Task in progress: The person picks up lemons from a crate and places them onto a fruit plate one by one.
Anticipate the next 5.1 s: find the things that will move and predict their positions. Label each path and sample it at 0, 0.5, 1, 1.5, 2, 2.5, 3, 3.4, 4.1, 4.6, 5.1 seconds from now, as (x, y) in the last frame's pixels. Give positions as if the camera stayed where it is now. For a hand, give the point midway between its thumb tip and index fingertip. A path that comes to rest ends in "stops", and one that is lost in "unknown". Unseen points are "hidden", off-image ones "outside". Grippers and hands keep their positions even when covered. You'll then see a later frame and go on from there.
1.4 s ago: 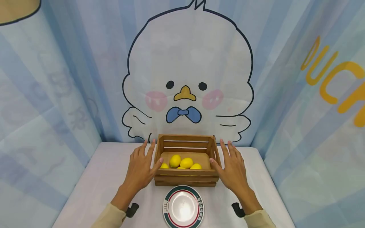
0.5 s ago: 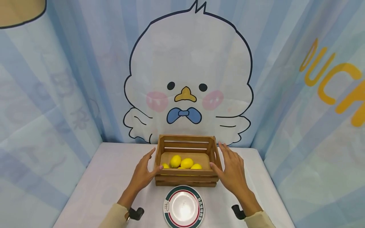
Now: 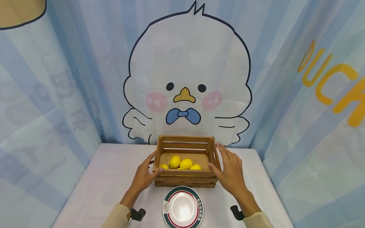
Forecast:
right hand: (214, 153) (214, 155) (206, 152) (198, 148) (194, 147) (191, 142) (187, 141) (185, 142) (178, 144) (176, 146) (175, 147)

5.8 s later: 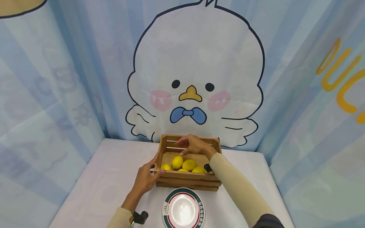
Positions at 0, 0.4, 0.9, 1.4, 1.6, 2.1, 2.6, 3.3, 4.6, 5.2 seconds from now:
yellow lemon: (177, 162) (177, 162) (177, 162) (177, 162) (177, 162) (177, 162) (177, 161) (176, 163) (173, 156) (173, 153)
right hand: (179, 149) (177, 153) (176, 155) (175, 156) (175, 157) (175, 159) (176, 160) (176, 162) (172, 155) (173, 153)

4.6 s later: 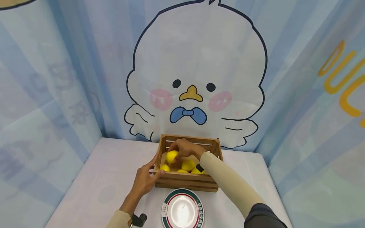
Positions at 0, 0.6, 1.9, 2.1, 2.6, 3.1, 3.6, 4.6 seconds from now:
yellow lemon: (172, 157) (172, 154) (179, 153) (179, 154) (180, 152) (182, 153) (184, 155) (187, 162)
right hand: (172, 156) (172, 154) (179, 154) (179, 154) (180, 152) (182, 152) (184, 156) (187, 162)

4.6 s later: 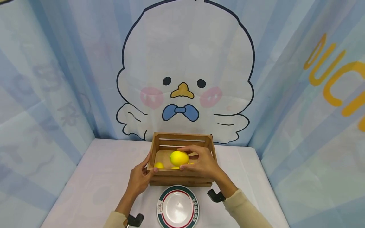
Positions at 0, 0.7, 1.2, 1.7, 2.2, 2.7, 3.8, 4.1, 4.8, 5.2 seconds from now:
yellow lemon: (179, 158) (179, 165) (180, 169) (179, 173) (180, 174) (180, 177) (178, 186) (178, 188) (177, 193) (176, 195)
right hand: (180, 158) (180, 163) (180, 168) (179, 171) (180, 172) (180, 175) (178, 184) (178, 185) (177, 189) (177, 192)

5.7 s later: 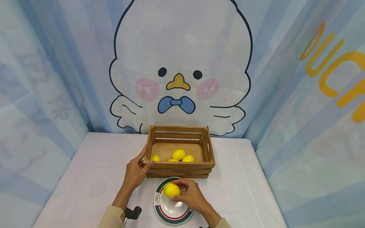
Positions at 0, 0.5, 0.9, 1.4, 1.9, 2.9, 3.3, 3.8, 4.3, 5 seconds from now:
yellow lemon: (172, 191) (171, 194) (171, 196) (171, 198) stops
right hand: (172, 188) (171, 191) (171, 194) (172, 196) (171, 197) (171, 198) (172, 196) (173, 189) (174, 185) (180, 181)

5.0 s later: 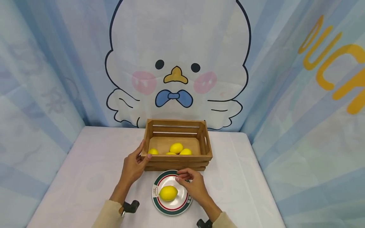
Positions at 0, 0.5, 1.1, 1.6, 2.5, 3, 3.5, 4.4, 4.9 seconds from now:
right hand: (178, 174) (176, 174) (177, 168) (178, 162) (181, 153) (182, 150) (182, 148) (183, 147) (183, 142)

